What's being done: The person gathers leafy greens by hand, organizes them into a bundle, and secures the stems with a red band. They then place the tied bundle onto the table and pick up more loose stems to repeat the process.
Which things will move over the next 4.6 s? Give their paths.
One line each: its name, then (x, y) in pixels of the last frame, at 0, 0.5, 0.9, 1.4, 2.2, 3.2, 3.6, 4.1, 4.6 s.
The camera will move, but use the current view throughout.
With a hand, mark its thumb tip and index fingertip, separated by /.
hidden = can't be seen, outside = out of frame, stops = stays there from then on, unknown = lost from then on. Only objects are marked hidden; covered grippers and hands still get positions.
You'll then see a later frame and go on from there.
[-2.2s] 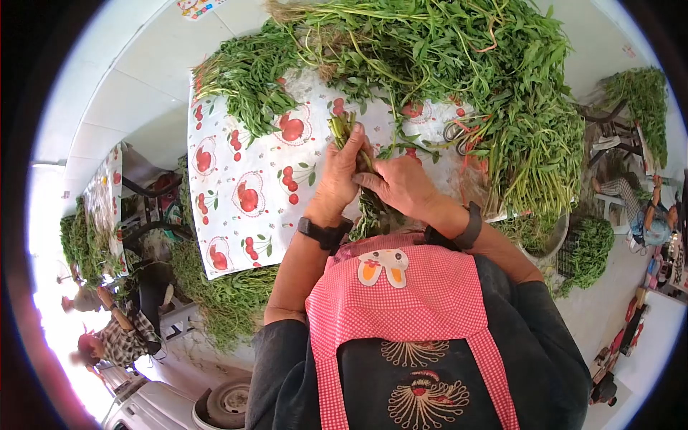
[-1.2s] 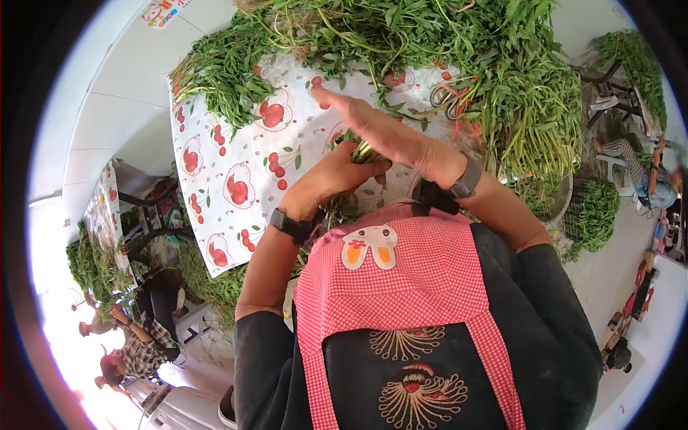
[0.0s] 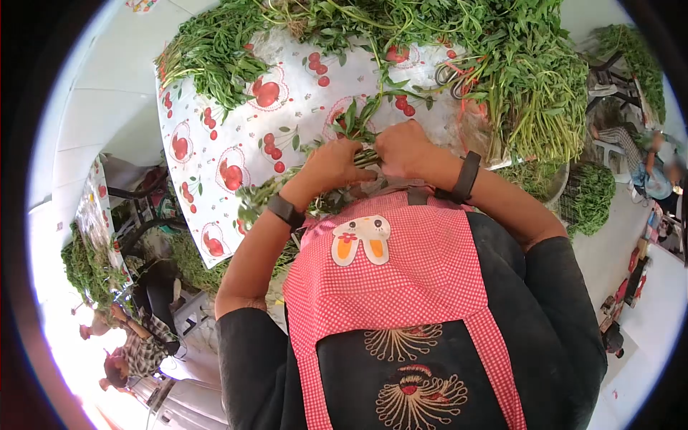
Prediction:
bundle of leafy greens: (328, 198) (312, 166) (312, 168) (294, 171) (297, 166) (337, 185) (343, 197) (344, 206) (346, 187)
red band: hidden hidden hidden (475, 100) (440, 123) (366, 142) (400, 154) (396, 135) (379, 134)
left hand: (368, 175)/(360, 158) (368, 171)/(360, 164) (371, 180)/(362, 172) (358, 164)/(342, 163) (355, 156)/(344, 155) (357, 129)/(359, 140) (393, 165)/(387, 161) (402, 181)/(399, 173) (381, 140)/(379, 139)
right hand: (390, 162)/(392, 158) (380, 161)/(384, 158) (383, 170)/(383, 162) (481, 97)/(478, 94) (438, 122)/(440, 135) (374, 138)/(375, 118) (409, 150)/(409, 142) (380, 109)/(379, 105) (396, 139)/(392, 142)

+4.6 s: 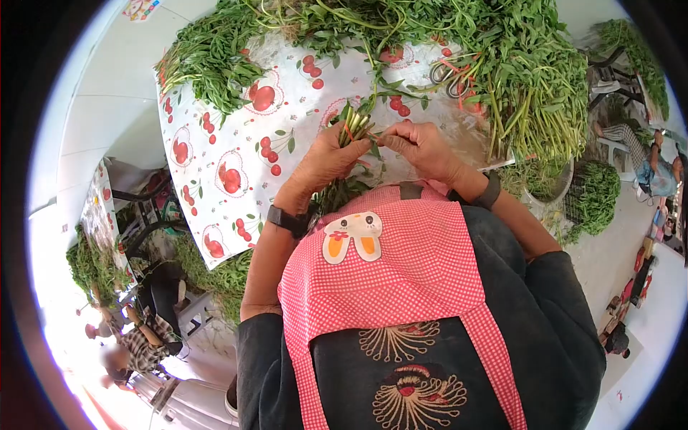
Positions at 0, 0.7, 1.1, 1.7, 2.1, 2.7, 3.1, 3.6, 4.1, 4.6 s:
bundle of leafy greens: (337, 189) (336, 208) (339, 200) (340, 197) (339, 198) (338, 202) (342, 202) (341, 192) (341, 198) (334, 172)
red band: (370, 135) (375, 137) (364, 135) (363, 135) (368, 126) (375, 136) (371, 140) (391, 146) (368, 133) (391, 158)
left hand: (370, 142)/(369, 140) (395, 175)/(396, 166) (380, 162)/(376, 152) (382, 158)/(384, 152) (380, 153)/(376, 159) (386, 168)/(387, 163) (389, 162)/(385, 166) (361, 130)/(361, 143) (375, 139)/(368, 134) (394, 174)/(383, 163)
right hand: (387, 140)/(383, 143) (360, 114)/(363, 124) (376, 115)/(375, 127) (367, 144)/(371, 139) (369, 105)/(368, 113) (346, 121)/(344, 127) (358, 152)/(356, 155) (397, 140)/(391, 155) (377, 177)/(392, 179) (355, 114)/(368, 130)

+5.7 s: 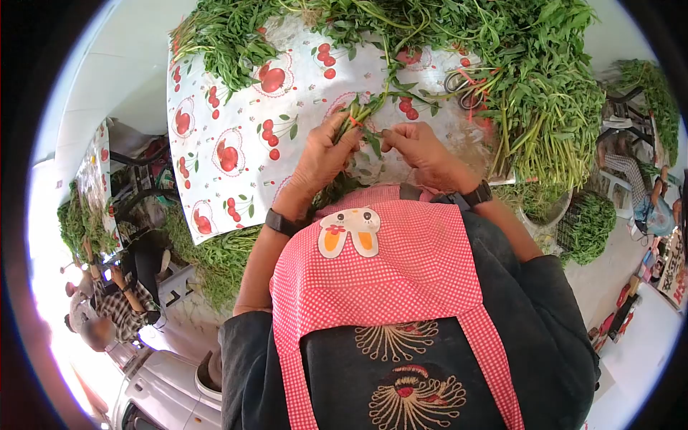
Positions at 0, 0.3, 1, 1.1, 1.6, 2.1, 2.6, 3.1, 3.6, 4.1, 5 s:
bundle of leafy greens: (338, 185) (336, 194) (337, 191) (340, 183) (329, 177) (333, 179) (342, 176) (344, 175) (378, 85) (367, 89) (357, 64)
red band: (356, 123) (370, 138) (371, 137) (361, 127) (343, 116) (345, 117) (351, 113) (362, 116) outside outside (365, 132)
left hand: (359, 132)/(362, 116) (376, 145)/(379, 129) (368, 142)/(371, 126) (365, 138)/(372, 126) (325, 114)/(340, 107) (332, 116)/(346, 110) (349, 118)/(360, 117) (359, 113)/(368, 110) outside (342, 1)/outside (356, 145)/(358, 126)
right hand: (384, 135)/(389, 150) (374, 138)/(391, 135) (374, 123)/(378, 141) (374, 121)/(376, 141) (372, 123)/(359, 109) (361, 138)/(365, 140) (378, 115)/(376, 132) (368, 129)/(373, 126) outside outside/(334, 7) (375, 130)/(367, 133)

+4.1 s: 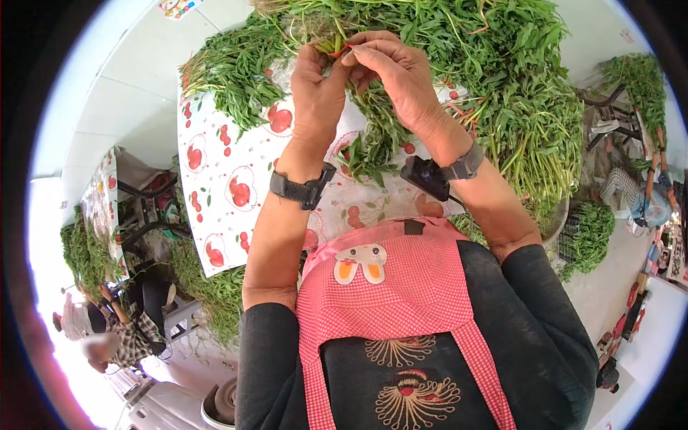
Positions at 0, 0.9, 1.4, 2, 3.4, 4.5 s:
bundle of leafy greens: (372, 129) (359, 106) stops
red band: (339, 52) (370, 168) (370, 170) (368, 165) (363, 166) (368, 171)
left hand: (350, 52)/(343, 45) (362, 180)/(363, 163) (369, 179)/(371, 169) (362, 173)/(363, 168) (364, 172)/(363, 168) (363, 171)/(367, 162)
right hand: (361, 49)/(345, 59) (379, 165)/(371, 169) (374, 166)/(374, 172) (377, 159)/(375, 162) (370, 165)/(367, 165) (370, 166)/(368, 167)

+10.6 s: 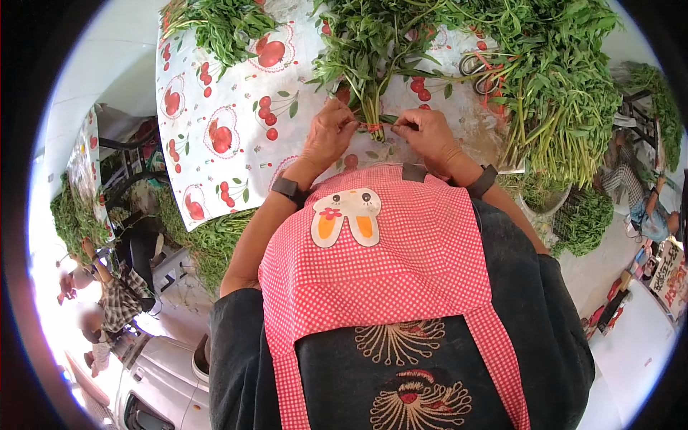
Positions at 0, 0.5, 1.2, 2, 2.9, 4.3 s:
left hand: (355, 122)/(353, 120) (358, 126)/(357, 122) (365, 112)/(360, 115) (375, 123)/(375, 112) (366, 122)/(371, 114) (380, 127)/(377, 115)
right hand: (398, 127)/(402, 126) (389, 107)/(383, 119) (389, 101)/(388, 114) (376, 124)/(369, 121) (384, 116)/(380, 116) (385, 116)/(381, 112)

